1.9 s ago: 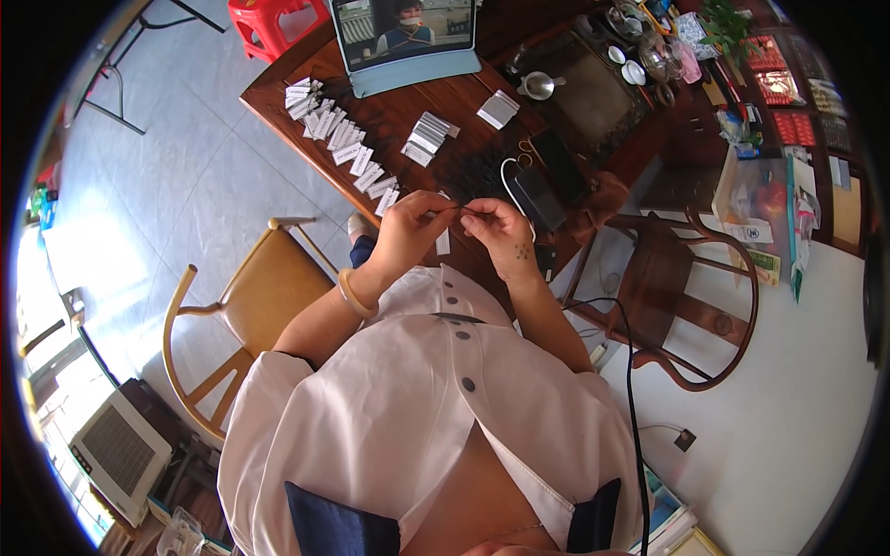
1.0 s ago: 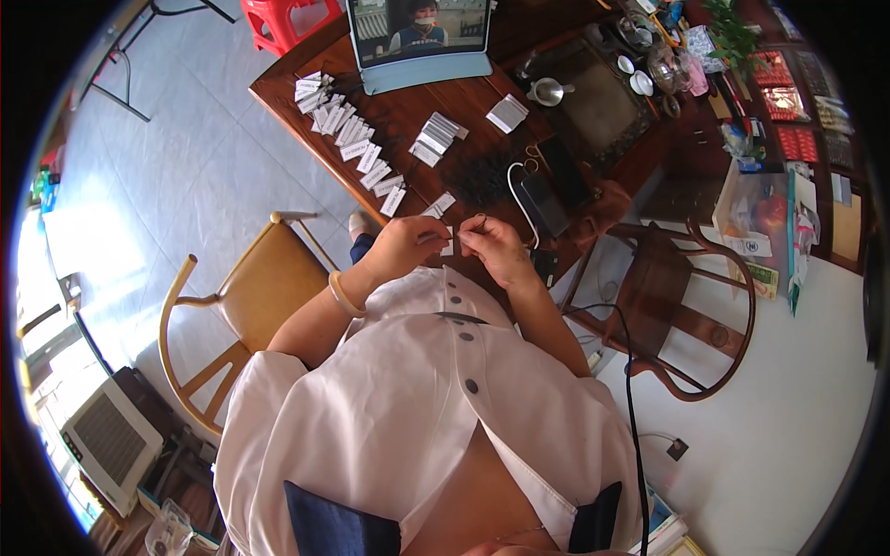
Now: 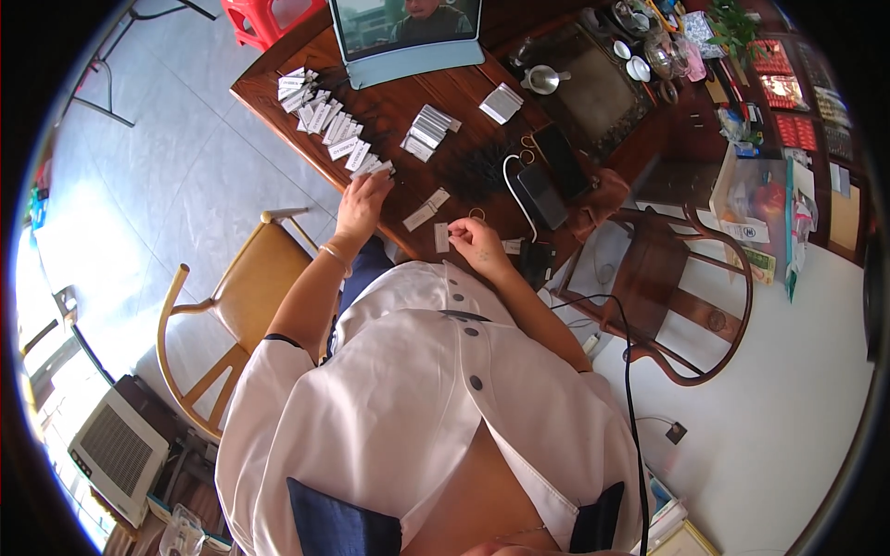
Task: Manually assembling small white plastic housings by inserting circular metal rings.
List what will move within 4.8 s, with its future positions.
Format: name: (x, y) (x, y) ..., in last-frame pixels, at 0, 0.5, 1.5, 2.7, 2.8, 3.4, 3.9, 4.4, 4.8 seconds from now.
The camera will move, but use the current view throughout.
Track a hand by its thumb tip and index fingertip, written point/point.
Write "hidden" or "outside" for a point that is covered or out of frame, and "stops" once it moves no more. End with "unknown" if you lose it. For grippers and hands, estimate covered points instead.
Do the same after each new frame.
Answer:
small white rectangular tag: (442, 238) (444, 242) (452, 236) (446, 228) (447, 228) (430, 223) (422, 223) (415, 216) (429, 223)
small white rectangular tag: (512, 246) (512, 246) hidden hidden hidden (505, 247) (485, 237) (480, 229) (438, 229)
left hand: (381, 196)/(391, 181) (405, 209)/(409, 195) (417, 227)/(412, 206) (440, 238)/(440, 216) (443, 237)/(445, 217) (431, 228)/(434, 225) (424, 227)/(428, 225) (417, 209)/(428, 210) (427, 208)/(439, 209)
right hand: (450, 240)/(452, 226) (444, 249)/(449, 225) (462, 225)/(459, 223) (461, 231)/(461, 222) (460, 233)/(461, 226) (513, 243)/(512, 241) (490, 241)/(494, 231) (479, 224)/(486, 216) (441, 224)/(453, 219)

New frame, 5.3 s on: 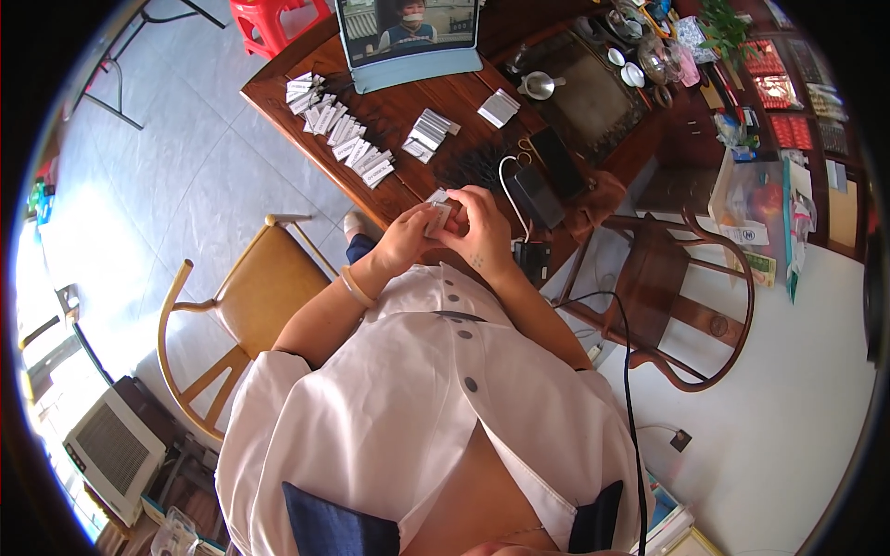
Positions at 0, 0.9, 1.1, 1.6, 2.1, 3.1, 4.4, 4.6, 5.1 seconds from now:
small white rectangular tag: (437, 218) (439, 218) (436, 212) (412, 206) (407, 193) (424, 198) hidden hidden (441, 199)
small white rectangular tag: (439, 220) (440, 221) (439, 216) (479, 224) stops
thin black string: hidden hidden hidden hidden (474, 211) (449, 212) (445, 194) stops
left hand: (430, 206)/(449, 209) (441, 213)/(455, 215) (436, 212)/(448, 216) (414, 207)/(423, 213) (434, 202)/(421, 195) (442, 209)/(437, 204) (438, 211)/(444, 193) stops
right hand: (439, 229)/(454, 196) (442, 238)/(449, 195) (437, 243)/(446, 201) (485, 203)/(491, 202) (480, 216)/(486, 214) (454, 219)/(459, 216) (450, 200)/(457, 198) (448, 200)/(455, 198) (446, 205)/(449, 207)

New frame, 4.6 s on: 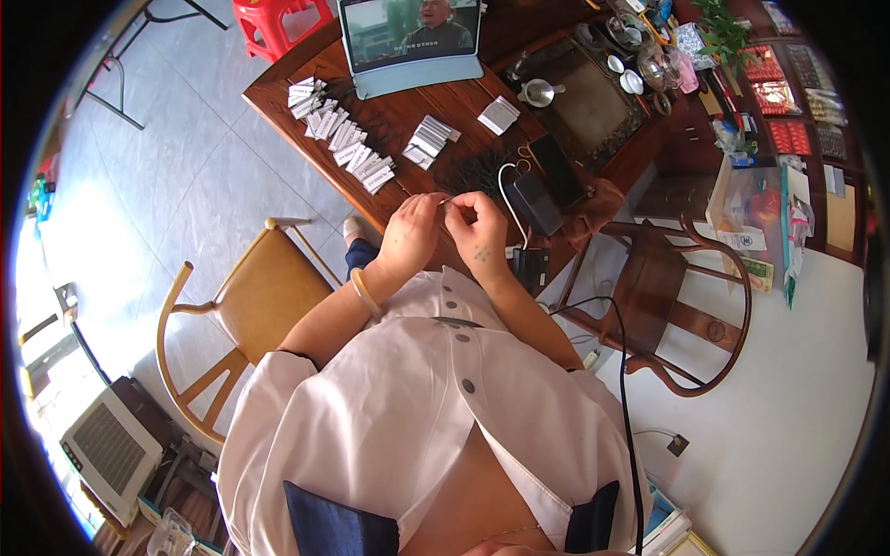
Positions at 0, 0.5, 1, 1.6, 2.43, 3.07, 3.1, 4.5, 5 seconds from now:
small white rectangular tag: hidden (441, 206) (445, 219) (450, 220) (446, 220) hidden hidden (451, 221) (448, 219)
thin black string: (444, 202) (444, 206) (451, 225) (461, 217) (452, 219) (450, 211) (450, 212) (461, 217) (469, 206)
left hand: (437, 216)/(443, 196) (434, 215)/(441, 195) (445, 231)/(451, 226) (445, 225)/(452, 225) (445, 226)/(446, 215) (444, 228)/(442, 210) (445, 229)/(443, 211) (449, 229)/(450, 218) (452, 226)/(449, 217)
right hand: (448, 206)/(455, 205) (446, 212)/(449, 214) (459, 208)/(454, 208) (467, 210)/(470, 201) (460, 222)/(465, 207) (456, 218)/(459, 204) (456, 218)/(459, 204) (481, 201)/(465, 207) (510, 189)/(492, 181)

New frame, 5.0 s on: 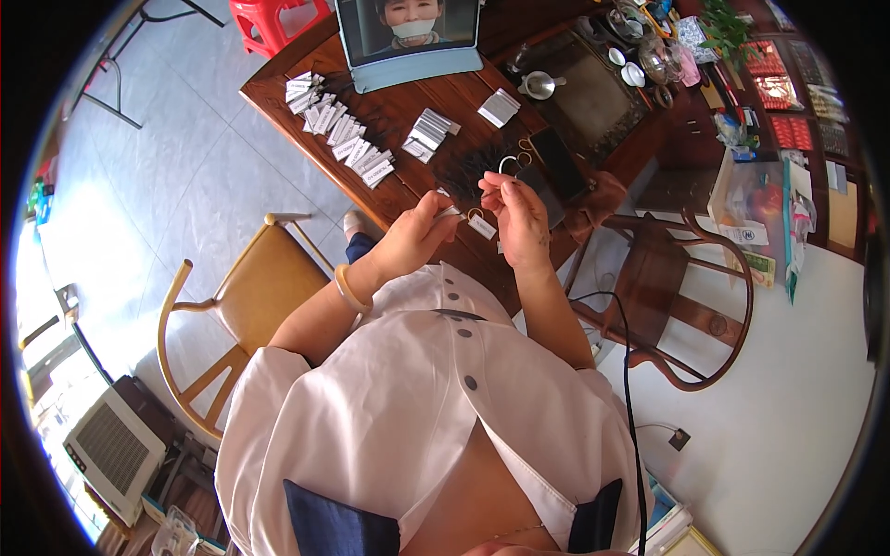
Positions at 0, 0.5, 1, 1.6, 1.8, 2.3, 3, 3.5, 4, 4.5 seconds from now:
small white rectangular tag: (449, 213) (450, 220) (451, 228) (454, 237) (455, 239) (458, 245) (460, 225) hidden hidden hidden
thin black string: (470, 200) (458, 216) (459, 224) (455, 222) (451, 222) (463, 237) (462, 215) (476, 209) stops
left hand: (452, 220)/(450, 211) (453, 228)/(450, 224) (455, 229)/(454, 213) (449, 218)/(453, 214) (446, 212)/(450, 207) (457, 232)/(463, 234) (453, 214)/(457, 213) (458, 215)/(468, 212) (459, 215)/(463, 215) (460, 216)/(465, 219)
right hand: (512, 183)/(493, 175) (470, 209)/(462, 210) (463, 222)/(467, 219) (456, 236)/(460, 228) (451, 237)/(452, 230) (470, 237)/(476, 226) (465, 220)/(472, 214) (486, 202)/(490, 196) (485, 200)/(489, 194) (491, 193)/(488, 192)

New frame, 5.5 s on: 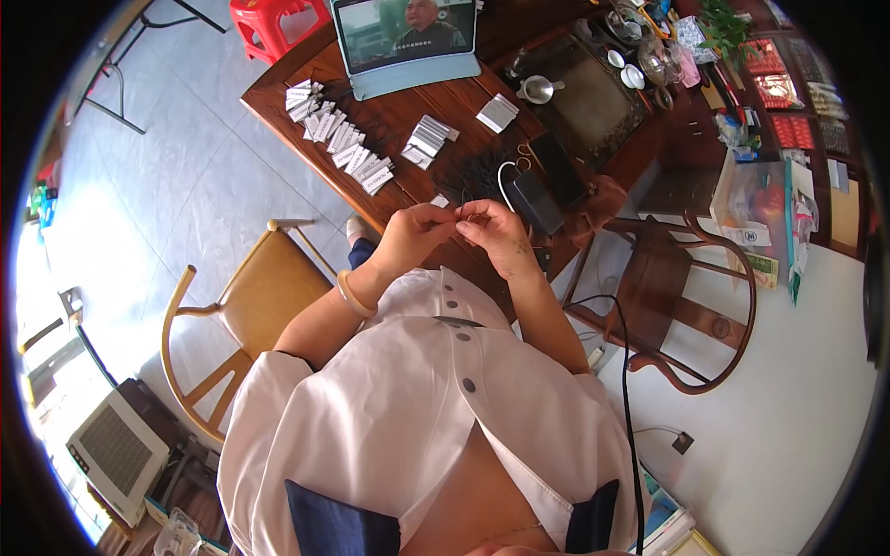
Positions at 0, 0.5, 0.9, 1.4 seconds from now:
right hand: (461, 223)/(460, 214) (461, 210)/(463, 209) stops

